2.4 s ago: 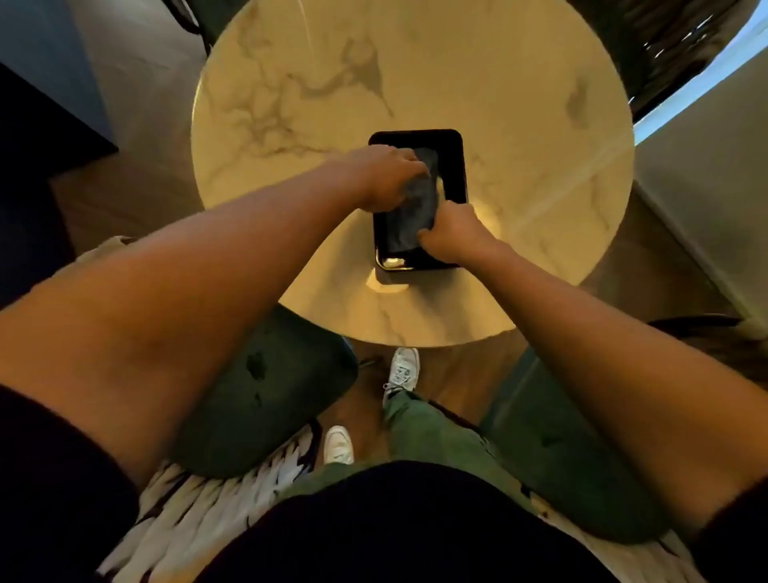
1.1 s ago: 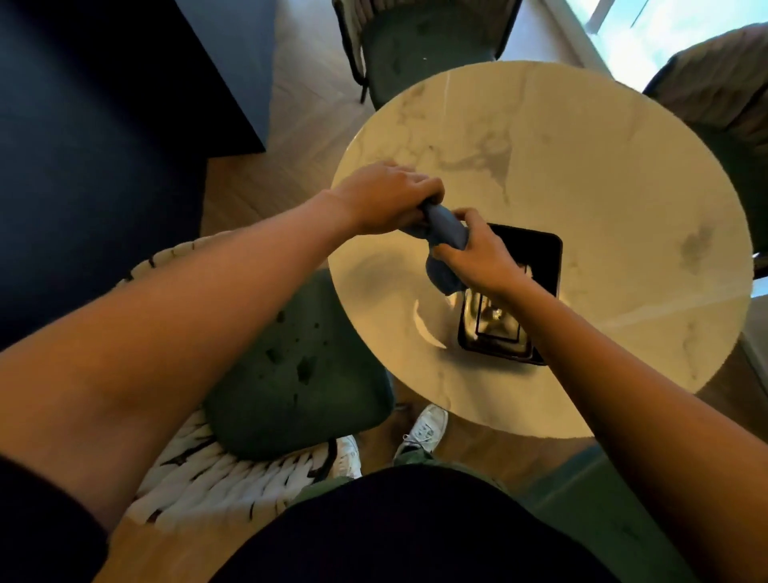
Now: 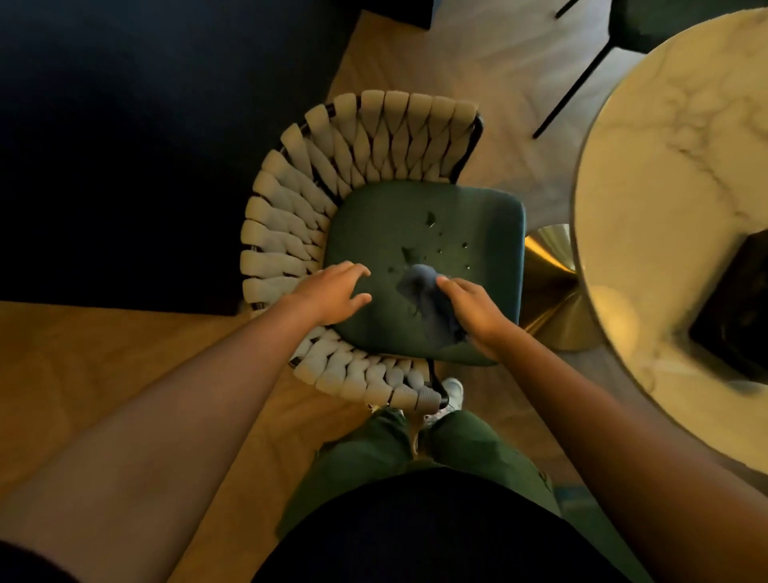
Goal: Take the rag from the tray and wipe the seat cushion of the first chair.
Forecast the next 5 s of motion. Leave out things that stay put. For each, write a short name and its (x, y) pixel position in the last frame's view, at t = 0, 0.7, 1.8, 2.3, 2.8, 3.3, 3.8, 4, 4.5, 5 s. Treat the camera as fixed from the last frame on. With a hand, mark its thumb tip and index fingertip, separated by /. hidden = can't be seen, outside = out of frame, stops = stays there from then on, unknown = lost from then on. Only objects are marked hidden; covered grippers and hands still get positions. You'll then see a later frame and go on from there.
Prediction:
blue rag with a white tag: (430, 301) (443, 228) (431, 218) (427, 253) (417, 243) (398, 257) (401, 291) (397, 270) (393, 277) (409, 316)
left hand: (370, 295)/(367, 270) (404, 255)/(402, 241) (397, 232)/(400, 211) (393, 237)/(393, 213) (383, 274)/(376, 249) (380, 273)/(374, 248) (374, 277)/(369, 253) (372, 281)/(365, 258) (372, 280)/(366, 257) (392, 285)/(392, 259)
right hand: (441, 280)/(431, 292) (450, 217)/(448, 219) (428, 226)/(431, 205) (438, 239)/(428, 235) (410, 244)/(428, 219) (409, 268)/(403, 244) (410, 282)/(399, 275) (402, 275)/(400, 252) (402, 286)/(396, 266) (421, 306)/(412, 301)

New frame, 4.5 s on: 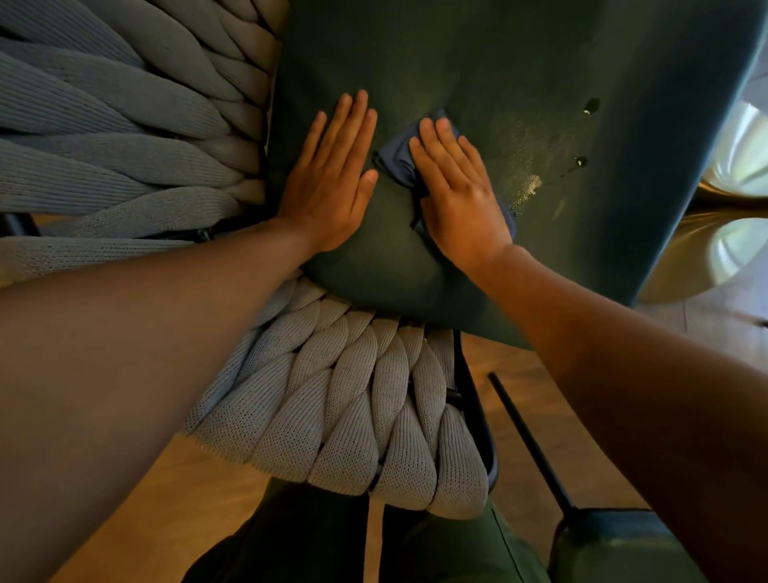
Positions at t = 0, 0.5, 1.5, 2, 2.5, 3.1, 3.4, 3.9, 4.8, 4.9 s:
blue rag with a white tag: (414, 162) (436, 251) (498, 229) (493, 256) (600, 168) (601, 172) (574, 202) (625, 82) (581, 97) (571, 100)
left hand: (370, 164)/(363, 107) (410, 181)/(420, 120) (446, 209)/(464, 151) (460, 192)/(482, 131) (574, 156)/(588, 79) (590, 188)/(617, 135) (560, 203)/(589, 177) (617, 60)/(628, 16) (554, 128)/(606, 86) (549, 136)/(599, 107)
right hand: (433, 186)/(425, 137) (468, 240)/(447, 223) (487, 261)/(509, 214) (540, 248)/(518, 237) (612, 224)/(658, 192) (584, 248)/(634, 218) (584, 248)/(635, 216) (585, 195)/(653, 158) (577, 189)/(642, 157) (579, 189)/(642, 158)

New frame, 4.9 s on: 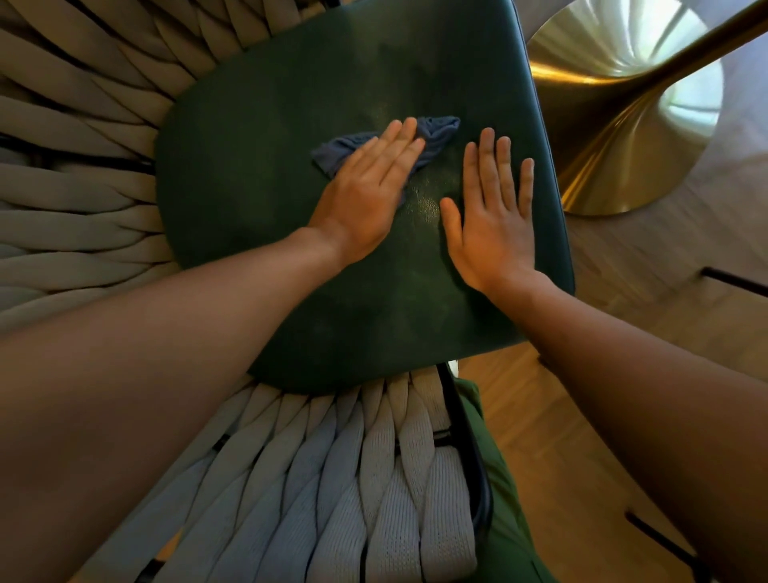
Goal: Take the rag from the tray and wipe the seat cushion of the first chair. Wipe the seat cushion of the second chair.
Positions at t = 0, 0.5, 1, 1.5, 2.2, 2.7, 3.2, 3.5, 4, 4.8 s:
blue rag with a white tag: (384, 147) (391, 134) (401, 114) (411, 199) (363, 332) outside hidden hidden hidden hidden
left hand: (391, 179)/(412, 135) (399, 152)/(397, 110) (404, 128)/(397, 88) (414, 209)/(414, 184) (334, 332)/(236, 202) outside unknown
right hand: (446, 199)/(480, 143) (452, 221)/(483, 162) (450, 225)/(481, 167) (453, 228)/(481, 166) (380, 445)/(397, 322) (126, 434)/(133, 376) unknown

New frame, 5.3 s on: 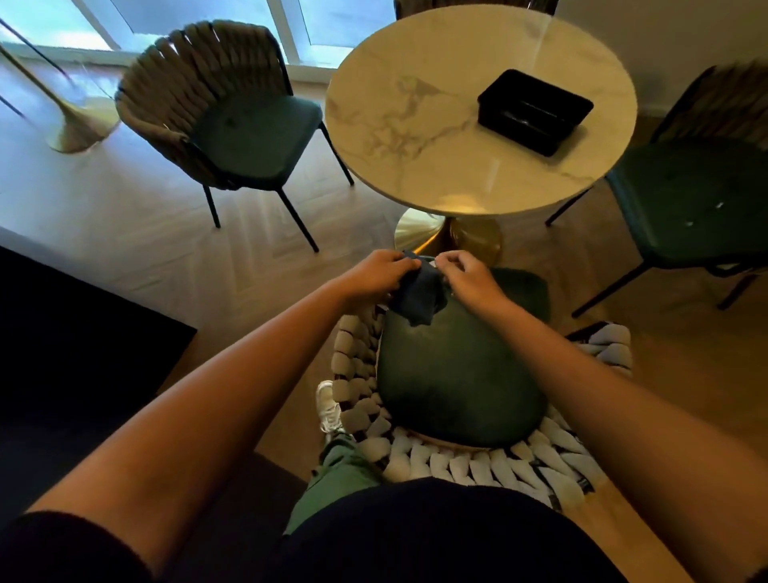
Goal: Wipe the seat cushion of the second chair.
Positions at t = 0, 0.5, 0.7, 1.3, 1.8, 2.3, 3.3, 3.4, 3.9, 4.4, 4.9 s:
blue rag with a white tag: (419, 288) (361, 268) (360, 243) (318, 237) (227, 187) (223, 137) (224, 95) (224, 99) (215, 99) (222, 115) (226, 123)
left hand: (418, 260)/(422, 269) (359, 258)/(368, 240) (348, 261)/(352, 248) (275, 214)/(286, 201) (188, 169)/(199, 160) (186, 130)/(193, 124) (200, 104)/(202, 107) (205, 108)/(207, 110) (212, 129)/(208, 125) stops
right hand: (436, 258)/(434, 260) (372, 246)/(360, 254) (372, 231)/(363, 242) (313, 212)/(326, 231) (228, 171)/(229, 184) (223, 121)/(222, 135) (220, 86)/(223, 91) (221, 90)/(222, 94) (216, 103)/(220, 101) (229, 119)/(221, 114) (232, 120)/(230, 128)

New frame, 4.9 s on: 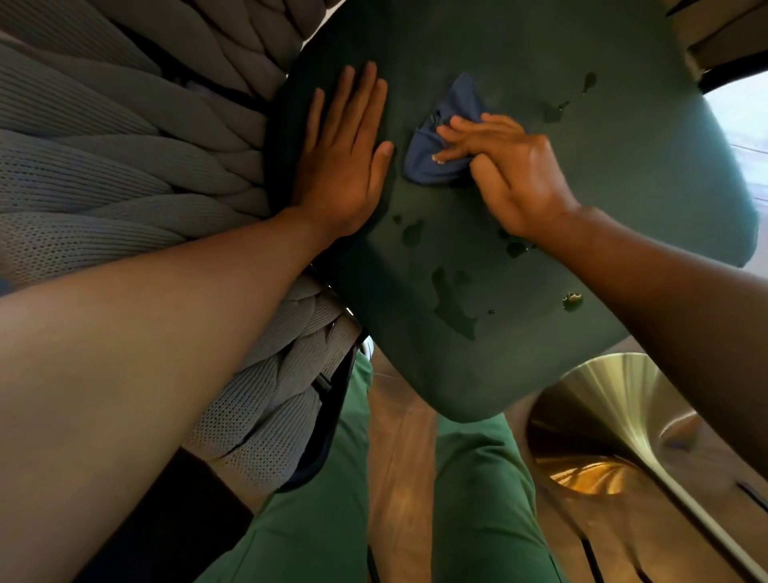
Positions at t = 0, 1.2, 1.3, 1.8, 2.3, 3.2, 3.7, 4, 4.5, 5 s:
blue rag with a white tag: (444, 138) (558, 82) (555, 99) (548, 213) (634, 191) (604, 295) (642, 266) (587, 279) (487, 325) (555, 222)
left hand: (385, 139)/(374, 81) (508, 73)/outside (508, 74)/outside (527, 95)/(548, 16) (574, 175)/(602, 107) (575, 217)/(621, 168) (617, 230)/(662, 184) (613, 229)/(658, 184) (583, 236)/(626, 190) (499, 176)/(513, 107)
right hand: (476, 157)/(446, 155) (570, 99)/(590, 29) (569, 122)/(572, 55) (592, 180)/(555, 178) (639, 190)/(695, 139) (662, 298)/(651, 271) (644, 276)/(691, 250) (577, 305)/(610, 273) (505, 346)/(498, 328) (578, 272)/(618, 239)

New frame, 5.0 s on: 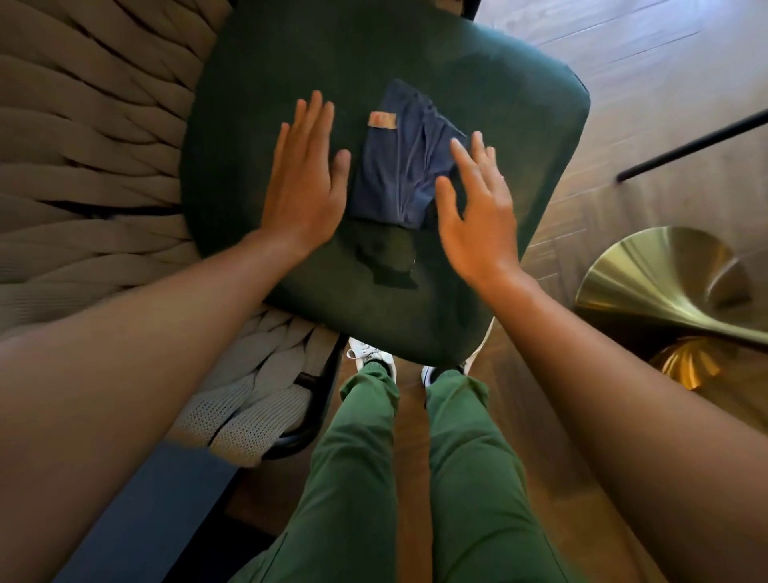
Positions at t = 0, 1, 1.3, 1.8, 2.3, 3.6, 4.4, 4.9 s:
blue rag with a white tag: (402, 156) (439, 184) (434, 231) (287, 210) (322, 219) (356, 175) (370, 237) (417, 258)
left hand: (340, 150)/(322, 102) (424, 215)/(422, 184) (417, 246)/(413, 215) (305, 216)/(245, 209) (327, 247)/(305, 222) (364, 204)/(346, 173) (380, 257)/(329, 233) (413, 288)/(396, 251)
right hand: (439, 180)/(457, 140) (464, 224)/(482, 178) (479, 231)/(476, 183) (401, 242)/(388, 199) (404, 247)/(392, 202) (417, 188)/(415, 140) (459, 298)/(458, 254) (458, 298)/(459, 253)

